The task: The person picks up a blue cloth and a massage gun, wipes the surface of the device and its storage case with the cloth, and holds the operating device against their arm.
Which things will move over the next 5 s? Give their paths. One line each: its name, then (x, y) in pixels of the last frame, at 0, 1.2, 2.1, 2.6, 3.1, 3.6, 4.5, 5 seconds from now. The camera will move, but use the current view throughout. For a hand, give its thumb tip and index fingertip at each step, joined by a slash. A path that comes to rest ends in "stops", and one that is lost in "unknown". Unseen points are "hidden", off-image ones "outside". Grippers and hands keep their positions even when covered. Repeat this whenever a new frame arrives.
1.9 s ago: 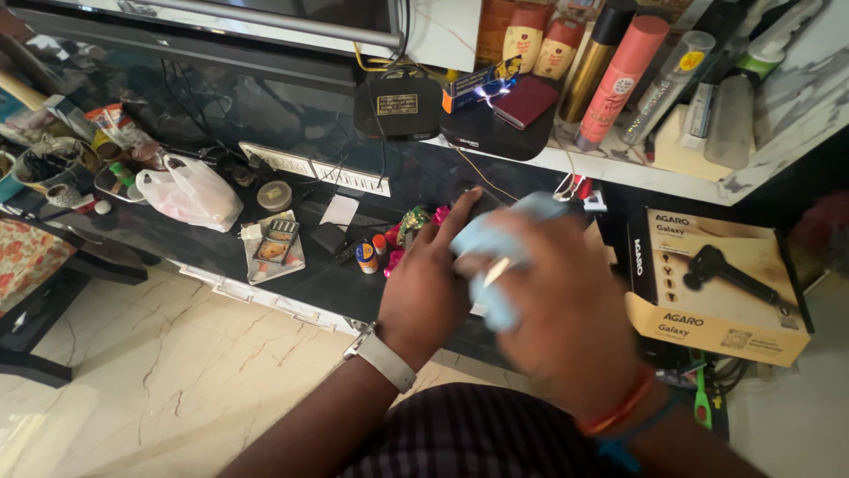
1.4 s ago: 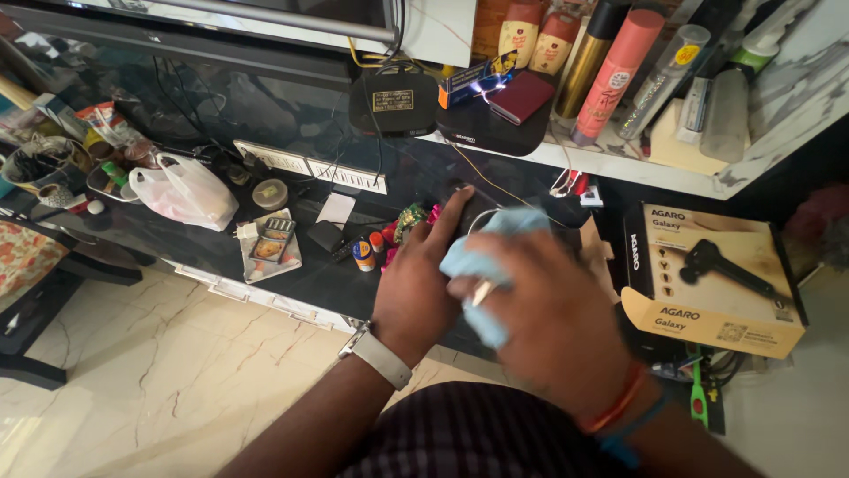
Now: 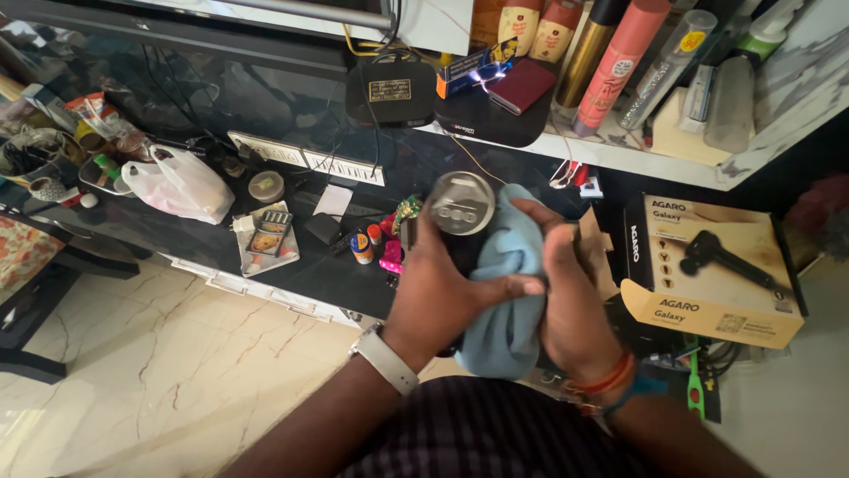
black massage gun: (462, 232) (469, 228) (475, 237) (475, 233) (467, 228) (469, 225) (498, 238) (421, 232)
light blue cloth: (508, 281) (481, 291) (476, 303) (481, 296) (479, 295) (483, 291) (509, 301) (440, 297)
clear round protective film: (463, 203) (473, 212) (481, 225) (496, 234) (534, 203) (549, 212) hidden hidden
left hand: (530, 282)/(444, 197) (496, 272)/(445, 177) (496, 289)/(452, 186) (501, 282)/(447, 186) (493, 277)/(444, 187) (495, 276)/(446, 188) (514, 288)/(479, 203) (441, 283)/(394, 200)
right hand: (570, 225)/(518, 205) (511, 251)/(515, 189) (498, 223)/(502, 204) (525, 211)/(528, 203) (565, 197)/(561, 194) (581, 210)/(589, 204) (660, 278)/(658, 276) (538, 236)/(532, 236)

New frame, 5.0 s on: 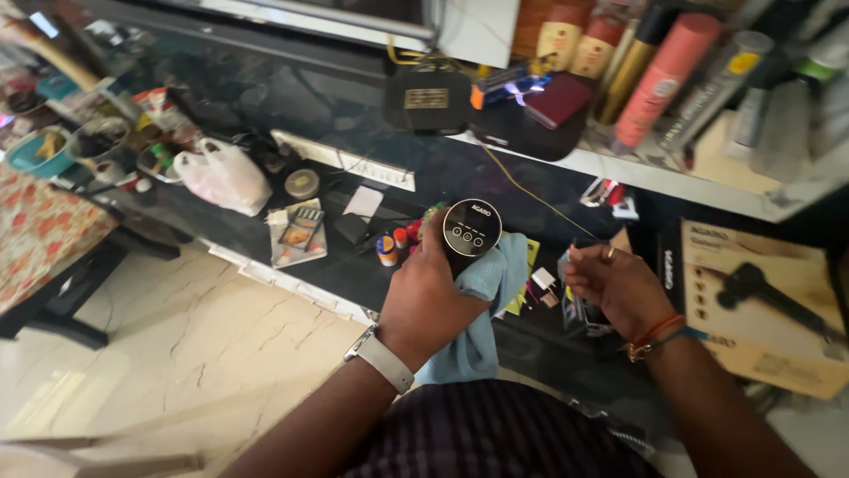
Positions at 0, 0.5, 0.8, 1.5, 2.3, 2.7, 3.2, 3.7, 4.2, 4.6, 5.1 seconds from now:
black massage gun: (467, 240) (373, 242) (298, 244) (116, 296) (113, 309) (128, 306) (322, 230) (400, 244) (475, 257) (460, 253) (441, 246)
light blue cloth: (480, 308) (393, 304) (331, 303) (195, 324) (189, 335) (203, 335) (367, 276) (446, 233) (537, 256) (459, 226) (508, 228)
left hand: (482, 295)/(443, 206) (396, 282)/(347, 213) (332, 281)/(272, 229) (182, 297)/(106, 296) (177, 308)/(108, 309) (190, 309)/(125, 307) (313, 221)/(333, 220) (458, 277)/(456, 234) (470, 284)/(458, 219) (458, 294)/(454, 266) (438, 277)/(425, 208)
right hand: (582, 257)/(576, 257) (460, 252)/(452, 249) (406, 235)/(408, 245) (318, 257)/(318, 259) (316, 255)/(310, 248) (293, 228)/(295, 185) (336, 288)/(374, 216) (458, 271)/(464, 203) (527, 241)/(542, 208) (442, 294)/(437, 239) (491, 256)/(521, 192)

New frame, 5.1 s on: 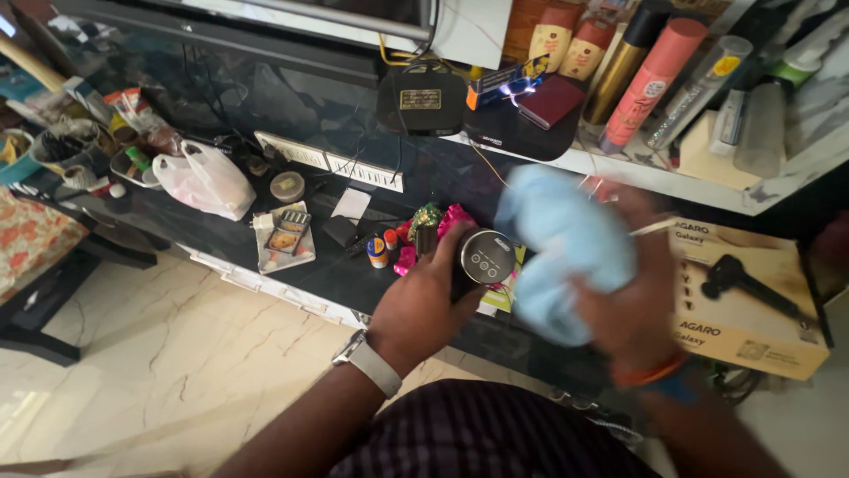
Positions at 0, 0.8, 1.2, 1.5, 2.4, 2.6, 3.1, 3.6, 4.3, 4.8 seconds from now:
black massage gun: (479, 264) (506, 270) hidden hidden (490, 251) (495, 258) (489, 250) (519, 281) (521, 238) (541, 210)
light blue cloth: (564, 250) (582, 244) (518, 252) (523, 250) (575, 261) (566, 275) (559, 263) (617, 298) (681, 233) (630, 259)
left hand: (477, 296)/(460, 225) (501, 302)/(482, 250) (492, 290)/(476, 221) (490, 290)/(475, 209) (513, 271)/(511, 238) (527, 285)/(525, 247) (507, 272)/(512, 253) (536, 324)/(534, 282) (497, 220)/(520, 250) (537, 254)/(528, 267)
right hand: (545, 278)/(577, 213) (575, 273)/(591, 231) (523, 307)/(516, 265) (532, 314)/(525, 271) (577, 252)/(578, 204) (547, 266)/(555, 214) (549, 275)/(546, 230) (580, 233)/(557, 238) (641, 237)/(579, 224) (699, 236)/(637, 213)

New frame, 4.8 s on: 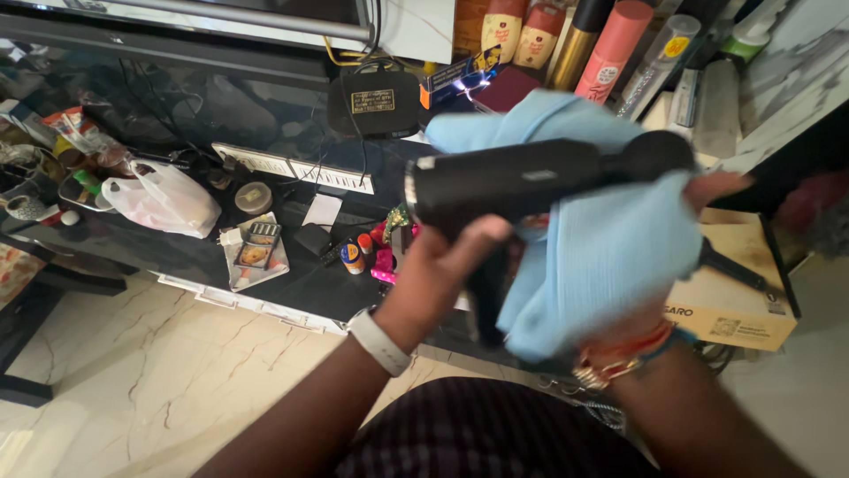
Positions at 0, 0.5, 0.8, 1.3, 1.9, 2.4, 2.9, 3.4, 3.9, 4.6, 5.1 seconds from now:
black massage gun: (504, 193) (488, 252) (504, 192) (495, 184) (527, 228) (481, 217) (469, 213) (437, 157) (546, 110) (490, 144) (509, 165)
light blue cloth: (590, 232) (570, 232) (606, 219) (595, 221) (582, 269) (565, 221) (527, 205) (603, 199) (552, 204) (526, 222) (566, 263)
left hand: (503, 236)/(497, 250) (518, 267)/(507, 197) (465, 204)/(505, 231) (482, 217)/(484, 217) (489, 259)/(515, 179) (470, 255)/(463, 194) (494, 247)/(480, 212) (427, 157)/(442, 181) (491, 183)/(512, 172) (494, 177)/(424, 163) (507, 194)/(449, 168)
right hand: (649, 205)/(593, 188) (635, 171)/(573, 167) (626, 194)/(623, 171) (609, 215)/(603, 187) (600, 210)/(568, 199) (540, 256)/(555, 181) (536, 244)/(540, 172) (597, 194)/(626, 165) (546, 157)/(543, 151) (496, 218)/(511, 161) (540, 218)/(524, 207)

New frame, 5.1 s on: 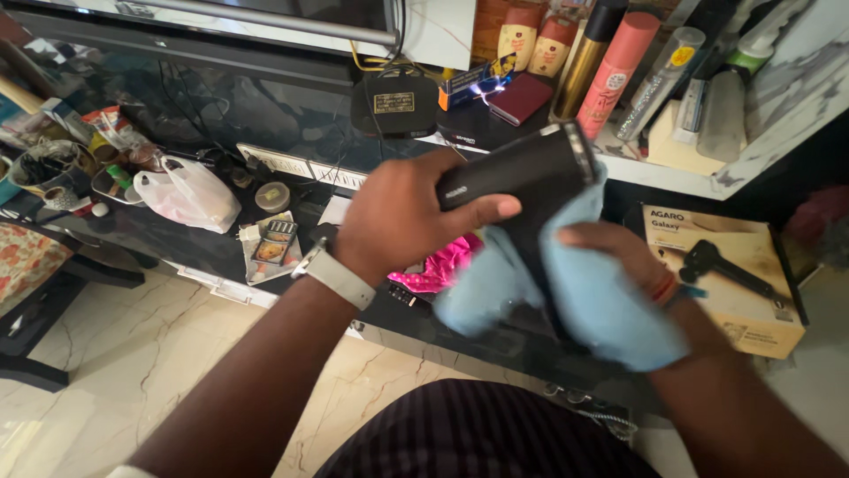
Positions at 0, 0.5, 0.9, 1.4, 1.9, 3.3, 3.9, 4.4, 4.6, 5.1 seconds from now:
black massage gun: (524, 186) (498, 143) (486, 153) (467, 154) (452, 195) (445, 186) (481, 242) (480, 227) (486, 237) (496, 251)
light blue cloth: (577, 285) (553, 196) (568, 263) (535, 243) (559, 254) (604, 197) (529, 191) (492, 250) (480, 198) (486, 169)
left hand: (521, 213)/(464, 186) (509, 183)/(436, 181) (462, 170)/(400, 147) (457, 176)/(400, 183) (444, 245)/(450, 162) (429, 228)/(435, 221) (453, 283)/(473, 208) (459, 268)/(466, 201) (458, 275)/(464, 205) (467, 258)/(477, 184)
right hand: (552, 239)/(536, 228) (492, 225)/(553, 173) (556, 238)/(536, 225) (504, 257)/(529, 197) (531, 289)/(529, 201) (649, 143)/(615, 144) (511, 233)/(533, 183) (583, 211)/(567, 177) (564, 230)/(529, 239) (498, 245)/(484, 262)

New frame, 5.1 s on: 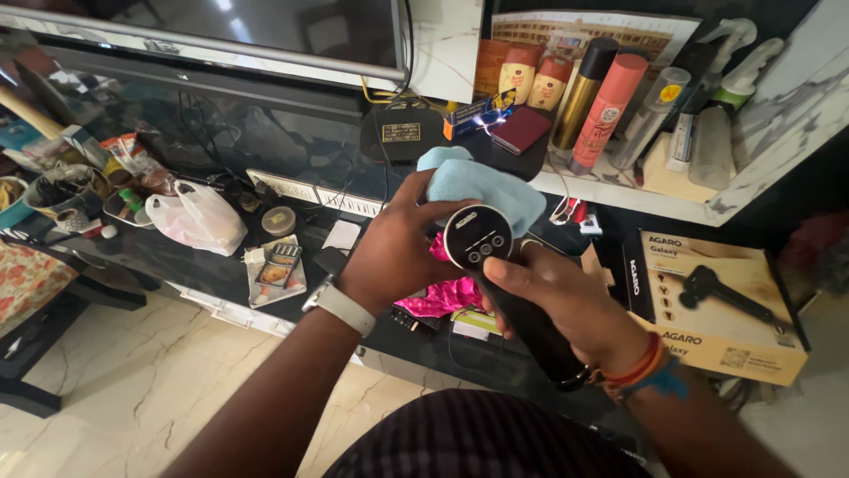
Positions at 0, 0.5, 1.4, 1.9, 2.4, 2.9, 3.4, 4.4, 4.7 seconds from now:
black massage gun: (494, 266) (491, 272) (497, 273) (498, 272) (506, 271) (519, 242) (461, 262) (445, 252) (449, 255)
light blue cloth: (484, 189) (481, 187) (478, 184) (478, 185) (474, 187) (416, 185) (405, 156) (385, 150) (385, 148)
left hand: (465, 273)/(475, 202) (471, 256)/(480, 200) (477, 267)/(474, 207) (473, 266)/(470, 210) (456, 283)/(454, 183) (364, 159)/(376, 170) (358, 129)/(376, 131) (338, 122)/(369, 111) (334, 123)/(369, 111)
right hand: (494, 259)/(482, 277) (493, 248)/(489, 285) (503, 247)/(488, 285) (501, 246)/(492, 300) (510, 248)/(492, 293) (512, 306)/(500, 282) (468, 337)/(456, 323) (458, 323)/(449, 310) (461, 328)/(452, 313)

